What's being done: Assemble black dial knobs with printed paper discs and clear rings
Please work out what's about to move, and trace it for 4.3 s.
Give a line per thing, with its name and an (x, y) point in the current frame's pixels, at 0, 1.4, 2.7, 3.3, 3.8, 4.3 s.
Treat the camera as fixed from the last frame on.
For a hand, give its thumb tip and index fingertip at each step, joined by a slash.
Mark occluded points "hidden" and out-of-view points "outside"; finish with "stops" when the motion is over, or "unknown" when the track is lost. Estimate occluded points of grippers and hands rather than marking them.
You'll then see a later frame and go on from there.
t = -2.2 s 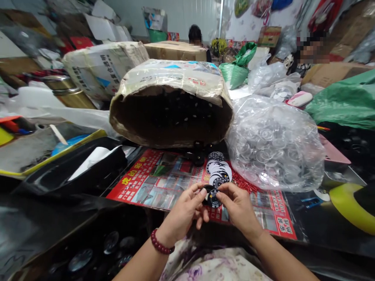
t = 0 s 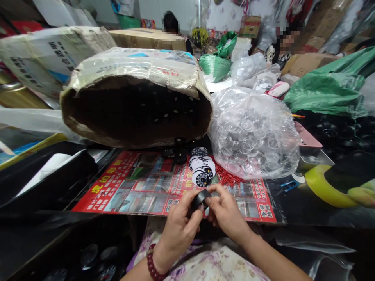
black round knob housing: (200, 201) (204, 176) (212, 186) (212, 185) (217, 190) (221, 192)
printed paper dial disc: hidden (204, 175) (212, 185) (215, 188) (218, 191) (222, 191)
clear plastic ring cover: hidden hidden hidden hidden (253, 166) (223, 190)
left hand: (203, 206)/(204, 195) (205, 177)/(210, 175) (215, 186)/(214, 178) (217, 186)/(216, 182) (223, 188)/(218, 184) (217, 181)/(222, 187)
right hand: (205, 195)/(206, 199) (226, 181)/(225, 187) (214, 187)/(218, 175) (218, 187)/(211, 189) (252, 168)/(251, 169) (238, 195)/(228, 186)

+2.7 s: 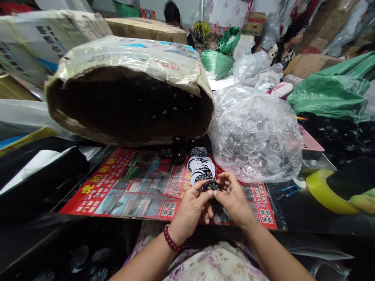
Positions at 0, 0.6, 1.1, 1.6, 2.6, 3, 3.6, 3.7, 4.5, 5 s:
black round knob housing: (212, 190) (212, 190) (217, 195) (221, 198) (148, 261) hidden hidden hidden hidden hidden
black round knob housing: hidden hidden hidden hidden hidden hidden (174, 165) (175, 176) (203, 196) (203, 206)
printed paper dial disc: (212, 189) (215, 192) (218, 195) (223, 197) hidden hidden hidden hidden hidden hidden
printed paper dial disc: hidden hidden hidden hidden (200, 181) (200, 181) (202, 185) (196, 199) (207, 196) (204, 207)
clear plastic ring cover: hidden hidden (254, 170) (224, 196) hidden hidden hidden hidden hidden hidden
small red pointer needle: (215, 187) (217, 192) (219, 195) (223, 197) hidden hidden hidden hidden hidden hidden
left hand: (215, 190)/(214, 181) (217, 190)/(216, 185) (223, 193)/(217, 187) (218, 186)/(222, 191) (174, 253)/(175, 239) unknown
right hand: (213, 192)/(218, 179) (218, 192)/(211, 193) (253, 171)/(252, 173) (240, 202)/(230, 193) (227, 210)/(222, 203) (203, 184)/(204, 180) (206, 184)/(206, 192) (203, 194)/(204, 204) (208, 191)/(212, 197) (209, 201)/(210, 198)

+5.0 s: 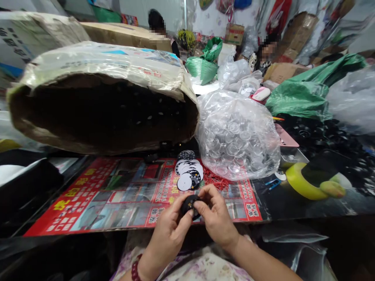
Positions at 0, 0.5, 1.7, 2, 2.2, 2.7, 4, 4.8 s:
black round knob housing: (191, 207) (180, 192) (195, 191) (197, 193) (195, 195) (195, 195) (193, 192) (191, 200)
printed paper dial disc: (192, 208) (180, 192) (196, 190) (197, 192) (196, 194) (195, 195) (194, 192) hidden
left hand: (194, 209)/(197, 194) (179, 191)/(182, 193) (200, 194)/(199, 184) (199, 194)/(199, 186) (198, 194)/(199, 187) (189, 178)/(199, 188) (203, 188)/(199, 187) (198, 201)/(202, 192)
right hand: (196, 202)/(198, 199) (227, 186)/(221, 190) (202, 194)/(198, 199) (198, 195)/(204, 184) (197, 196)/(204, 186) (207, 195)/(207, 193) (224, 168)/(221, 171) (200, 199)/(194, 187)

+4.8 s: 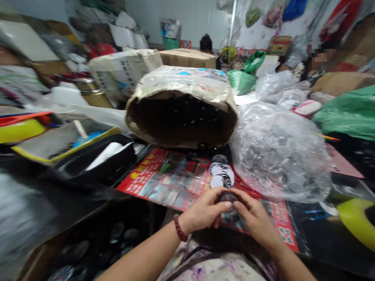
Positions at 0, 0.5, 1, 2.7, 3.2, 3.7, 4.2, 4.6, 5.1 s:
black round knob housing: (227, 200) (178, 238) hidden hidden hidden hidden hidden hidden hidden
black round knob housing: hidden hidden hidden (192, 186) (209, 198) (223, 193) (224, 201) (226, 202) (228, 201)
left hand: (234, 202)/(236, 195) (180, 252)/(184, 233) (135, 198)/(141, 192) (178, 169)/(182, 170) (202, 204)/(221, 189) (226, 199)/(225, 187) (226, 202)/(224, 191) (228, 202)/(225, 192) (230, 201)/(225, 191)

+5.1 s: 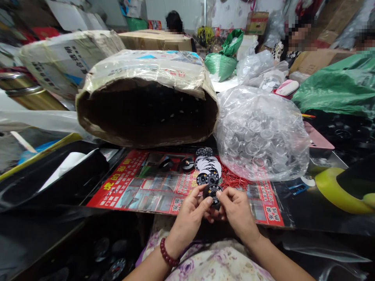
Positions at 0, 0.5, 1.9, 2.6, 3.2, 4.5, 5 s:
black round knob housing: (212, 196) (213, 202) (204, 184) (214, 190) (215, 190) (231, 204) (216, 212)
printed paper dial disc: (214, 195) hidden (204, 184) (214, 188) (215, 189) hidden hidden
left hand: (213, 196)/(210, 185) (211, 206)/(214, 195) (206, 183)/(209, 185) (217, 192)/(215, 181) (218, 190)/(216, 182) (239, 210)/(233, 191) (221, 224)/(224, 208)
right hand: (217, 190)/(222, 204) (213, 202)/(212, 202) (218, 195)/(218, 200) (220, 191)/(218, 189) (220, 193)/(217, 186) (240, 202)/(232, 199) (219, 217)/(215, 210)

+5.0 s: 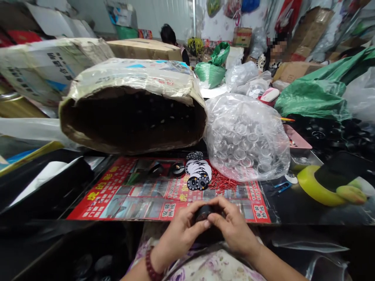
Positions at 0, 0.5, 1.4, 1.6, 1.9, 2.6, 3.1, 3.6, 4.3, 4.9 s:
black round knob housing: (155, 169) (155, 169) (204, 194) (204, 197) (206, 201) (205, 205) (199, 195) (197, 189) (199, 192) (204, 193)
printed paper dial disc: (202, 183) (202, 183) (210, 189) (208, 195) (210, 199) (204, 197) (200, 195) (197, 189) (200, 192) (205, 193)
small red pointer needle: hidden hidden hidden hidden hidden hidden hidden (221, 195) (210, 201) (206, 194)
left hand: (209, 224)/(213, 209) (143, 198)/(143, 195) (204, 202)/(201, 179) (204, 198)/(204, 187) (203, 194)/(204, 192) (208, 212)/(208, 199) (201, 193)/(200, 190) (199, 188)/(200, 187) (201, 192)/(198, 187) (208, 196)/(207, 186)
right hand: (208, 219)/(203, 212) (203, 184)/(199, 179) (213, 185)/(217, 188) (211, 193)/(209, 185) (214, 194)/(212, 197) (208, 200)/(207, 210) (225, 189)/(222, 194) (224, 194)/(222, 196) (212, 200)/(214, 204) (211, 196)/(208, 201)

